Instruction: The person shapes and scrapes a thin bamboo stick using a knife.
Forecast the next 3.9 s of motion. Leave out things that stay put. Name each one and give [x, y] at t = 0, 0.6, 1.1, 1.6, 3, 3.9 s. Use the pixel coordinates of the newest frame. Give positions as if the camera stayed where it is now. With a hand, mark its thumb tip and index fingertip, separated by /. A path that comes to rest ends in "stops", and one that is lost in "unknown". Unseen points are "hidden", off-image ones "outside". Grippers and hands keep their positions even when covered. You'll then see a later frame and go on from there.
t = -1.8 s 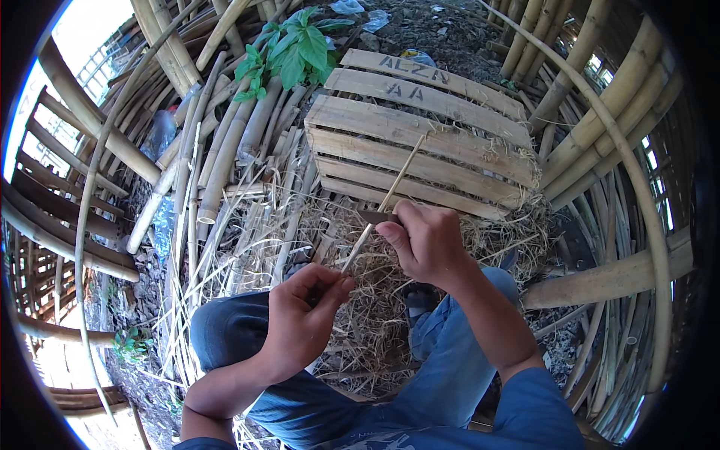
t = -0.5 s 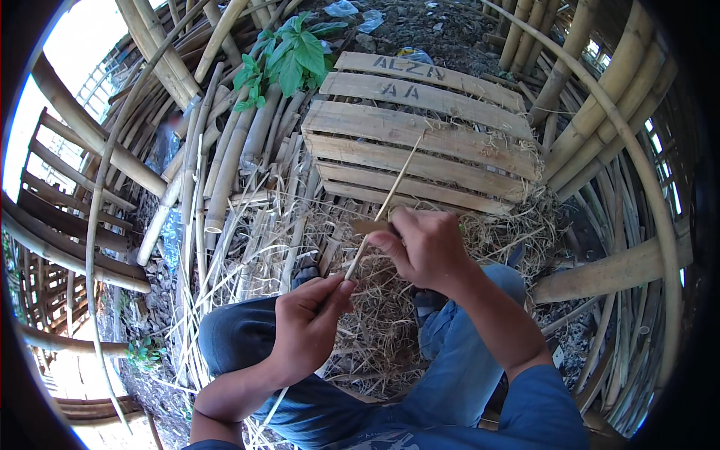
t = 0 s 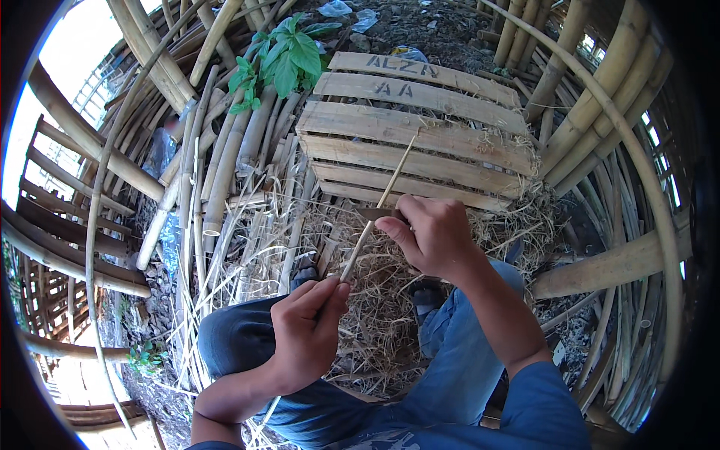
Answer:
green-handled knife: [388, 215] [413, 176] [395, 224] [384, 223] [419, 166] [397, 207]
right hand: [382, 221]/[410, 220] [415, 176]/[438, 186] [396, 227]/[419, 237] [386, 228]/[414, 236] [415, 179]/[428, 203] [401, 198]/[415, 217]

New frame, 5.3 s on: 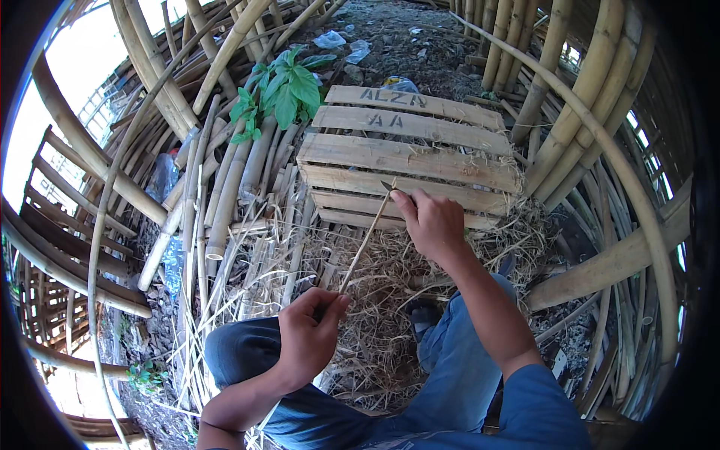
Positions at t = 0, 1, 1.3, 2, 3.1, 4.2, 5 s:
thin bamboo stick: [350, 272] [354, 276] [355, 278] [343, 263] [340, 271] [342, 271] [352, 253]
green-handled knife: [393, 190] [401, 195] [408, 195] [359, 246] [358, 253] [381, 222] [423, 211]
left hand: [345, 300]/[342, 301] [344, 306]/[344, 307] [343, 309]/[343, 310] [338, 283]/[340, 286] [336, 290]/[334, 290] [337, 296]/[335, 298] [348, 280]/[344, 284]
right hand: [399, 195]/[415, 210] [402, 203]/[415, 217] [409, 198]/[421, 211] [366, 252]/[384, 256] [367, 248]/[387, 256] [382, 222]/[397, 231] [395, 207]/[399, 216]

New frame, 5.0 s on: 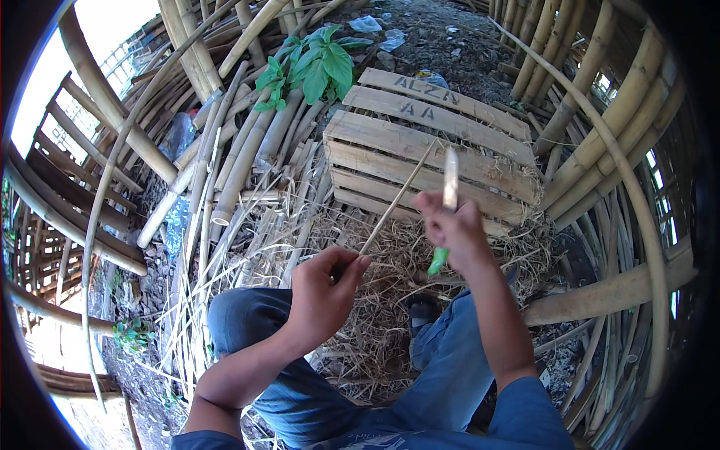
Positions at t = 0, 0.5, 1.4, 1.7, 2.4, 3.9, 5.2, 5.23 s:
thin bamboo stick: [372, 236] [414, 265] [393, 247] [385, 249] [394, 254] [391, 264] stops
green-handled knife: [449, 205] [505, 177] [436, 214] [405, 243] [474, 188] [415, 247] [426, 233] [431, 230]
left hand: [364, 263]/[359, 267] [389, 293]/[398, 298] [374, 278]/[381, 271] [369, 277]/[376, 267] [374, 285]/[380, 277] [368, 293]/[376, 290] [367, 294]/[377, 298] [369, 292]/[378, 297]
right hand: [423, 197]/[424, 206] [491, 158]/[484, 171] [428, 219]/[431, 237] [406, 242]/[412, 264] [472, 187]/[471, 205] [424, 242]/[433, 263] [434, 230]/[434, 247] [433, 231]/[433, 248]

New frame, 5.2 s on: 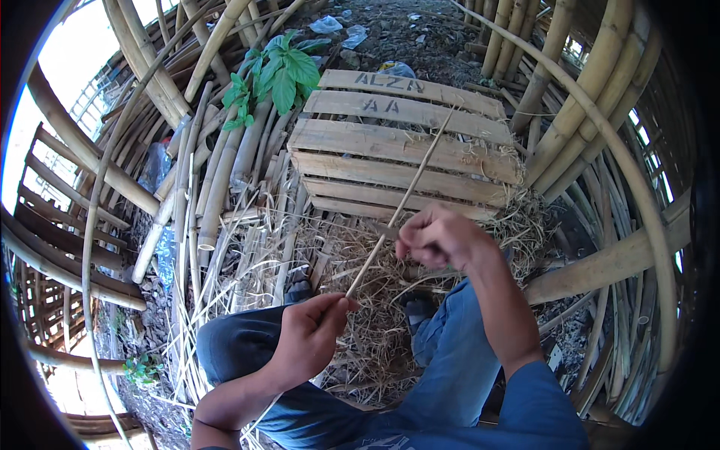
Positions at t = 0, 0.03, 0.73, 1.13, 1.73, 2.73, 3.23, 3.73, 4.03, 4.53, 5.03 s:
thin bamboo stick: [364, 270] [364, 269] [366, 268] [361, 262] [374, 268] [358, 262] [369, 252] [365, 257] [369, 259] [383, 270] [394, 272]
green-handled knife: [397, 235] [401, 232] [430, 198] [398, 225] [443, 193] [370, 252] [366, 273] [401, 219] [400, 227] [465, 175] [502, 167]
left hand: [344, 306]/[356, 308] [345, 304]/[357, 307] [348, 299]/[358, 305] [346, 291]/[360, 299] [358, 292]/[372, 301] [354, 286]/[359, 273] [357, 294]/[360, 277] [355, 291]/[359, 274] [359, 298]/[363, 280] [359, 316]/[365, 297] [364, 322]/[369, 303]
right hand: [405, 231]/[407, 248] [404, 232]/[406, 249] [434, 193]/[433, 207] [400, 226]/[403, 243] [417, 183]/[424, 200] [373, 250]/[380, 275] [371, 261]/[381, 285] [406, 211]/[406, 230] [402, 224]/[409, 247] [463, 168]/[464, 190] [505, 152]/[496, 166]

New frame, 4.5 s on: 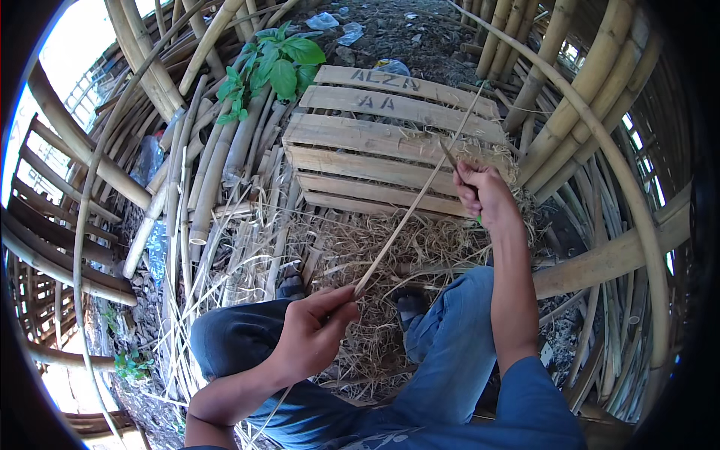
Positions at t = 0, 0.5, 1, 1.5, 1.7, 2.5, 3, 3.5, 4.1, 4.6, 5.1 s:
thin bamboo stick: [377, 263] [387, 266] [388, 272] [351, 263] [351, 255] [375, 271] [341, 259] [341, 258] [347, 251] [351, 255] [345, 272]
green-handled knife: [458, 171] [494, 165] [490, 167] [502, 174] [462, 170] [461, 174] [500, 175] [432, 180] [349, 274] [351, 277] [365, 264]
left hand: [353, 310]/[358, 291] [357, 315]/[362, 297] [341, 332]/[346, 318] [319, 319]/[329, 309] [326, 306]/[336, 296] [328, 333]/[329, 324] [300, 321]/[305, 316] [319, 299]/[329, 299] [325, 291]/[338, 289] [330, 296]/[336, 290] [333, 300]/[338, 295]
right hand: [456, 165]/[456, 186] [498, 150]/[488, 164] [492, 161]/[489, 176] [499, 167]/[494, 183] [446, 171]/[447, 185] [464, 170]/[461, 184] [502, 170]/[497, 186] [417, 194]/[422, 195] [349, 274]/[350, 290] [356, 271]/[359, 288] [367, 261]/[369, 278]

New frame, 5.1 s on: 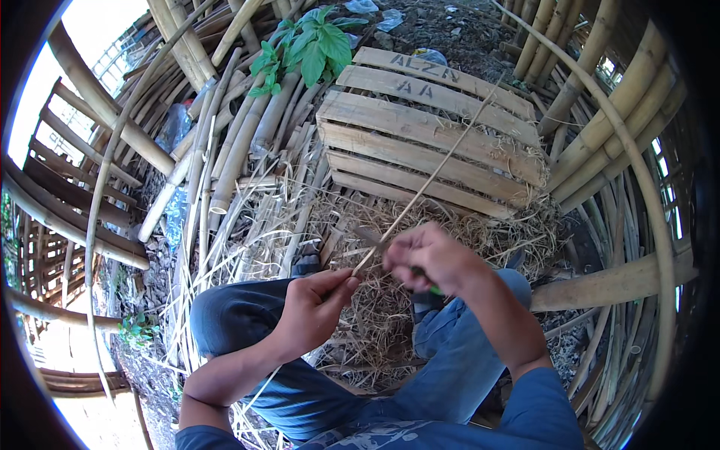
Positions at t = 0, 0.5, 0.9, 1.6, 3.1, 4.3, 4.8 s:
thin bamboo stick: [369, 255] [375, 255] [377, 246] [404, 268] [377, 250] [381, 247] [377, 240]
green-handled knife: [391, 250] [420, 223] [437, 205] [460, 184] [401, 229] [420, 202] [397, 227]
left hand: [354, 282]/[359, 278] [353, 288]/[363, 285] [365, 262]/[384, 270] [392, 292]/[409, 293] [366, 274]/[381, 269] [366, 277]/[381, 272] [370, 262]/[386, 260]
right hand: [393, 246]/[394, 264] [415, 226]/[413, 242] [427, 195]/[420, 213] [444, 172]/[451, 186] [406, 226]/[406, 246] [425, 201]/[423, 206] [398, 232]/[408, 241]

